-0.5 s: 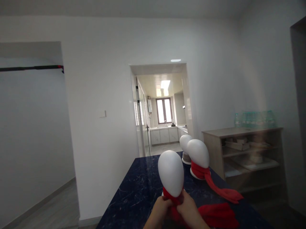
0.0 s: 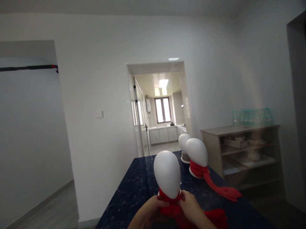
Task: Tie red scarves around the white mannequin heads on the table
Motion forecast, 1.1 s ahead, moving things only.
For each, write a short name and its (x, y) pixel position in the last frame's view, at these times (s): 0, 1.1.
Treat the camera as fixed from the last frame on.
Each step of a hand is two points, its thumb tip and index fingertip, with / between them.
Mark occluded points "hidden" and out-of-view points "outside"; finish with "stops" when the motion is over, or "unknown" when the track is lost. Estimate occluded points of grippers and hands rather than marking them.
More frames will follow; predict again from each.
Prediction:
left hand: (169, 205)/(171, 201) (162, 210)/(163, 204)

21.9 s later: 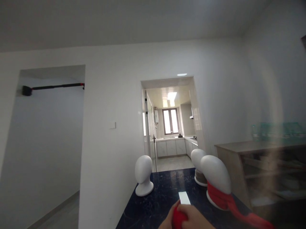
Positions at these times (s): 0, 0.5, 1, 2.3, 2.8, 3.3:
red scarf: (179, 217) (187, 201) (163, 217) (162, 213) (161, 218) (161, 218)
white mannequin head: (216, 176) (216, 176) (216, 176) (215, 174) (213, 177) (190, 189)
red scarf: (223, 200) (223, 200) (223, 200) (221, 197) (217, 203) (197, 227)
left hand: outside/(183, 204) outside/(195, 224) outside (168, 203)/(167, 194) (192, 225)/(187, 209) (192, 212)/(183, 197)
right hand: (179, 219)/(175, 213) (185, 166)/(185, 163) (170, 186)/(170, 186) (219, 196)/(220, 184) (217, 196)/(220, 185) (197, 221)/(199, 205)

